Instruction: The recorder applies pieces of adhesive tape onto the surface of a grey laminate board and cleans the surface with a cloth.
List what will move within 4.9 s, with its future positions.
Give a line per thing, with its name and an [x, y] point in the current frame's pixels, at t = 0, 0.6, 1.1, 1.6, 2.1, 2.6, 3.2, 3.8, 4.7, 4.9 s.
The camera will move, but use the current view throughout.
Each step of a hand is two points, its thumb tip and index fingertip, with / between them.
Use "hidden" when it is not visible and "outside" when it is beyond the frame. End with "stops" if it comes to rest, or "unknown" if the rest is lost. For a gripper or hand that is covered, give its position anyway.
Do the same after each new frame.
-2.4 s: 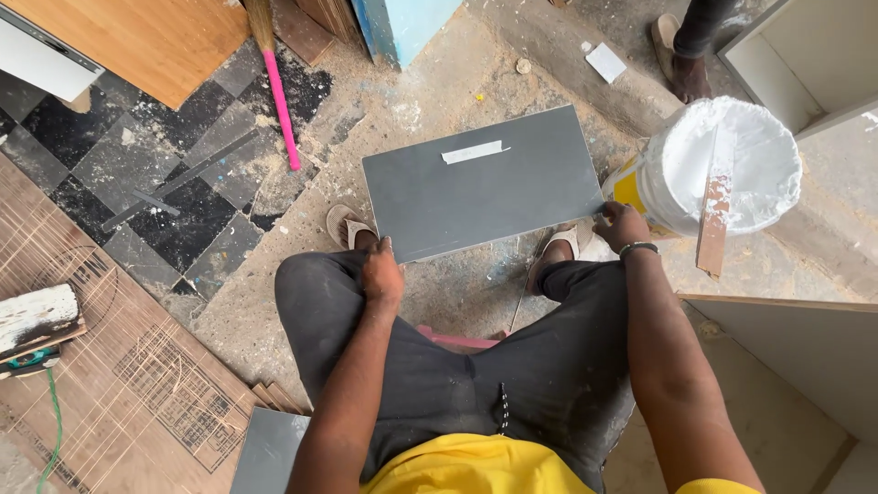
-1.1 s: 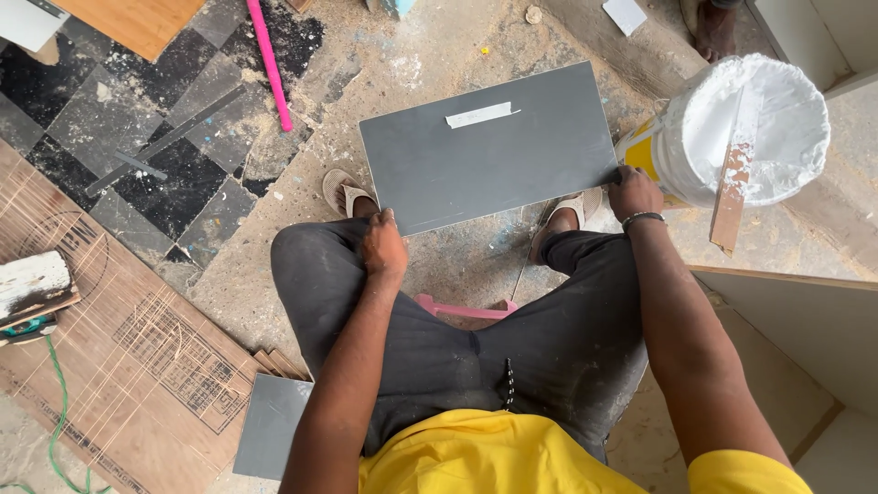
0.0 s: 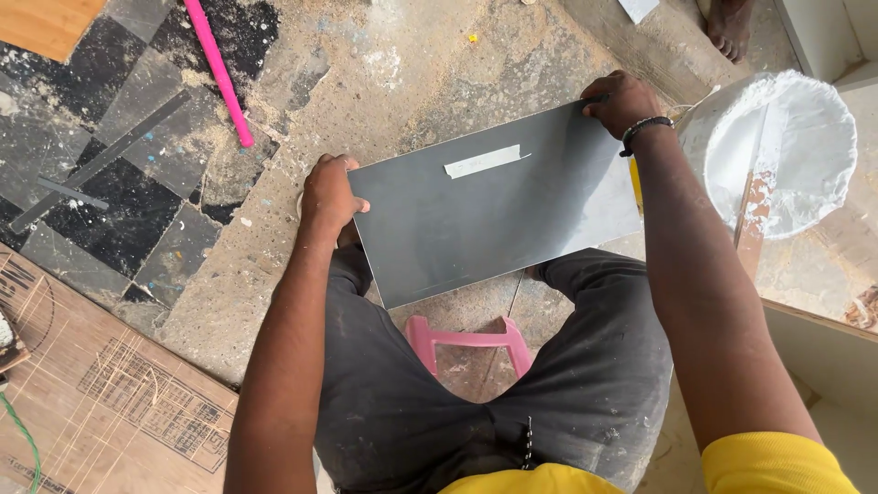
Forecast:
grey laminate board: [497, 203] [496, 214] [506, 242] [527, 247] [544, 250] [541, 200] [517, 186] [525, 168] [501, 244] [501, 244]
left hand: [363, 209]/[353, 169] [381, 228]/[368, 222] [396, 280]/[394, 272] [478, 214]/[457, 208] [481, 230]/[474, 238] [479, 198]/[477, 203] [451, 311]/[428, 268] [441, 277]/[446, 264] [482, 334]/[462, 286] [418, 333]/[457, 293]
right hand: [586, 114]/[585, 98] [626, 221]/[663, 208] [544, 268]/[537, 269] [552, 277]/[551, 277] [609, 248]/[595, 247] [598, 191]/[593, 194] [556, 291]/[577, 269] [564, 290]/[585, 269] [502, 369]/[521, 325] [425, 476]/[447, 402]

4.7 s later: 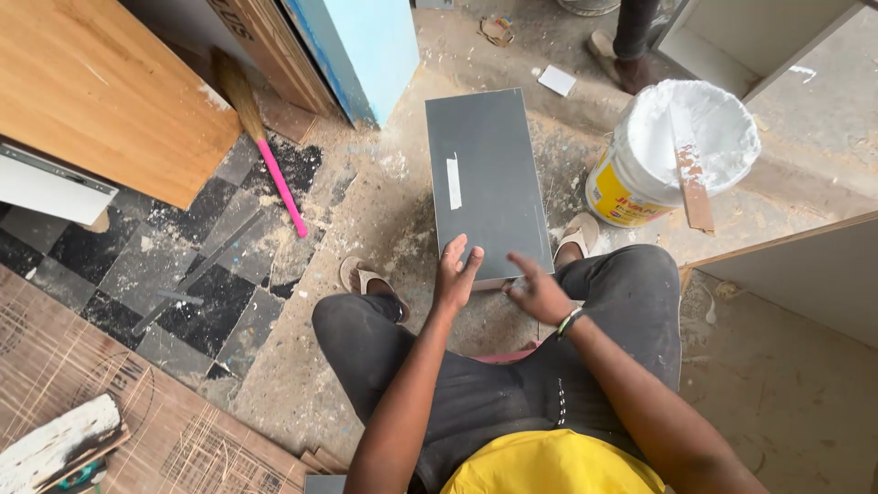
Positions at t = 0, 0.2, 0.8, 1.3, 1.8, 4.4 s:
left hand: [479, 253]/[461, 235] [431, 257]/[459, 243] [480, 326]/[486, 282] [411, 272]/[450, 245] [478, 288]/[507, 260] [485, 257]/[488, 250]
right hand: [507, 291]/[512, 254] [454, 352]/[460, 296] [495, 248]/[492, 245] [451, 345]/[455, 304] [498, 250]/[488, 246] outside

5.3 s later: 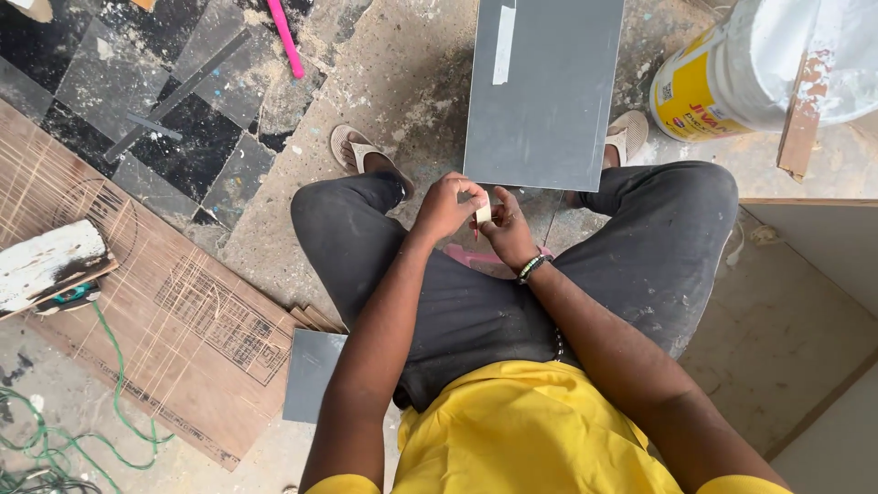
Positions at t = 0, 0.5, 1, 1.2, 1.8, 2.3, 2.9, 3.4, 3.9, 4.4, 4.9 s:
grey laminate board: [546, 58] [546, 58] [546, 58] [546, 58] [546, 58] [546, 58] [546, 58] [546, 58] [546, 58] [546, 58] [553, 36]
masking tape roll with red core: [481, 213] [478, 227] [474, 219] [473, 213] [477, 210] [473, 214] [503, 235] [534, 220] [593, 183] [593, 184] [611, 176]
left hand: [483, 200]/[480, 195] [486, 172]/[482, 170] [486, 161]/[481, 159] [487, 158]/[475, 145] [486, 158]/[464, 168] [477, 159]/[459, 169] [464, 172]/[454, 165] [486, 188]/[470, 146] [468, 165]/[468, 143] [465, 166]/[467, 145] [536, 163]/[506, 105]
right hand: [482, 224]/[495, 187] [479, 199]/[470, 208] [482, 193]/[472, 197] [480, 193]/[473, 194] [483, 181]/[472, 192] [483, 188]/[472, 198] [503, 211]/[491, 215] [522, 195]/[518, 195] [583, 170]/[596, 162] [583, 170]/[592, 165] [599, 173]/[626, 146]

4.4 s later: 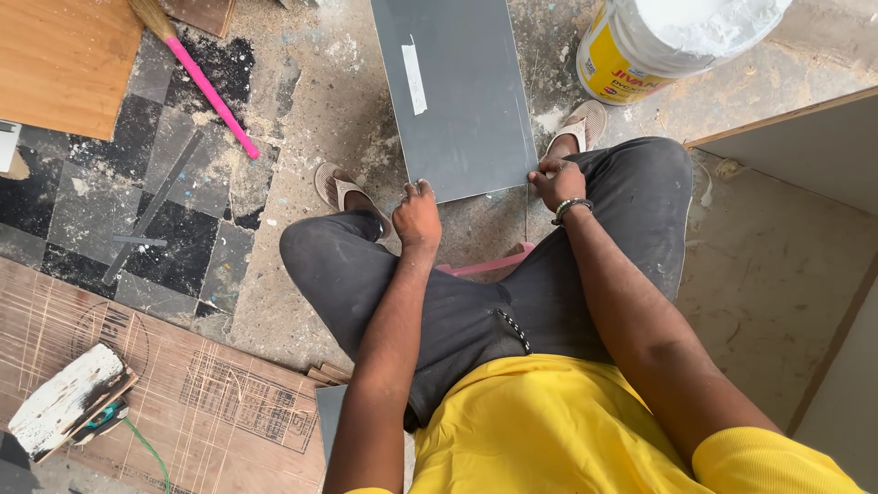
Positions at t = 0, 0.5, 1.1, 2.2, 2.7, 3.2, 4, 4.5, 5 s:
grey laminate board: [451, 74] [451, 72] [452, 76] [468, 66] stops
masking tape roll with red core: [543, 182] [555, 172] [575, 187] [529, 222] [525, 229] [526, 227] [514, 212] [510, 214] [506, 214]
left hand: [421, 199]/[417, 180] [477, 180]/[434, 138] [509, 182]/[469, 138] [528, 168]/[522, 167] [517, 160]/[510, 159] [526, 202]/[519, 169] [515, 165]/[508, 160] [515, 164]/[504, 157] [519, 183]/[512, 148]
right hand: [530, 173]/[538, 165] [543, 171]/[561, 141] [565, 176]/[582, 151] [520, 193]/[514, 201] [525, 206]/[513, 214] [527, 194]/[519, 204] [513, 187]/[506, 196] [510, 187]/[504, 197] [515, 192]/[504, 194]

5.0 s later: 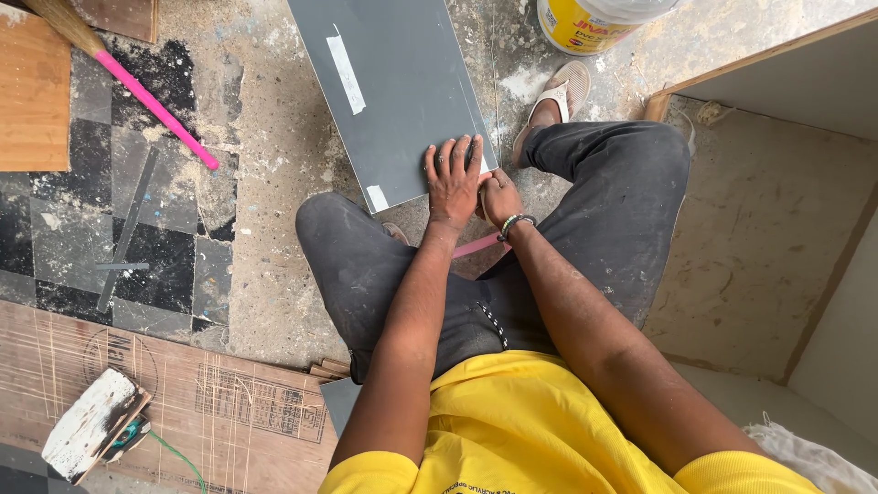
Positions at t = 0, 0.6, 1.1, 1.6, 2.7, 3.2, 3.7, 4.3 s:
masking tape roll with red core: [483, 204] [457, 192] [474, 201] [476, 188] [481, 203] [463, 201] [461, 202] [452, 205]
left hand: [492, 173]/[478, 137] [483, 164]/[472, 132] [471, 170]/[476, 129] [453, 187]/[456, 140] [429, 189]/[382, 148] [408, 198]/[399, 190] [398, 191]/[399, 192] [449, 199]/[442, 197]
right hand: [490, 179]/[479, 182] [465, 172]/[453, 172] [475, 168]/[466, 180] [483, 151]/[486, 160] [470, 198]/[478, 173] [459, 220]/[465, 176] [456, 222]/[463, 180] [454, 216]/[451, 174]

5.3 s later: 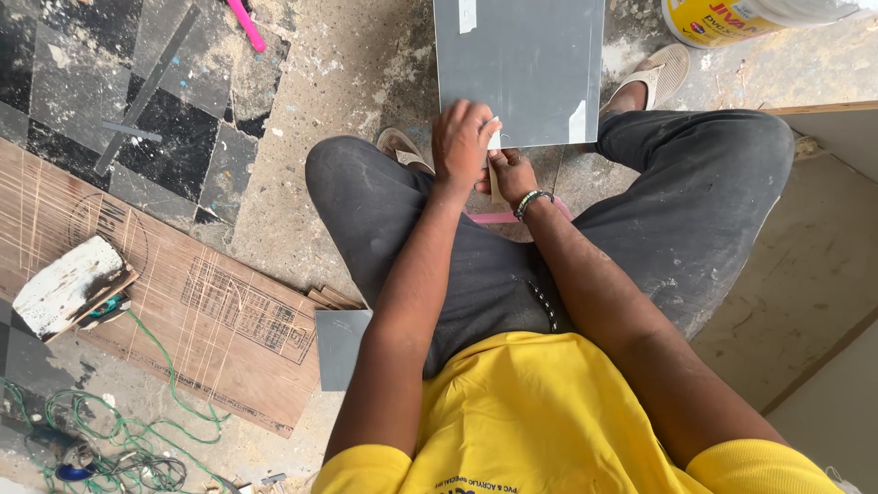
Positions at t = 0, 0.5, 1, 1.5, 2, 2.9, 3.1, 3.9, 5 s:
masking tape roll with red core: [492, 180] [487, 180] [501, 204] [488, 180] [490, 172] [526, 173] [521, 191] [522, 196] [526, 173]
left hand: [498, 126]/[480, 113] [499, 149]/[500, 120] [493, 150]/[494, 120] [464, 133]/[450, 119] [460, 142]/[438, 116] [501, 145]/[474, 108] [539, 170]/[527, 151] [525, 144]/[521, 143] [537, 107]/[531, 107]
right hand: [493, 151]/[485, 159] [500, 152]/[490, 160] [502, 177]/[486, 177] [494, 151]/[480, 151] [499, 141]/[497, 143] [509, 174]/[520, 154] [509, 192]/[517, 157] [518, 188]/[525, 163] [534, 145]/[522, 152]

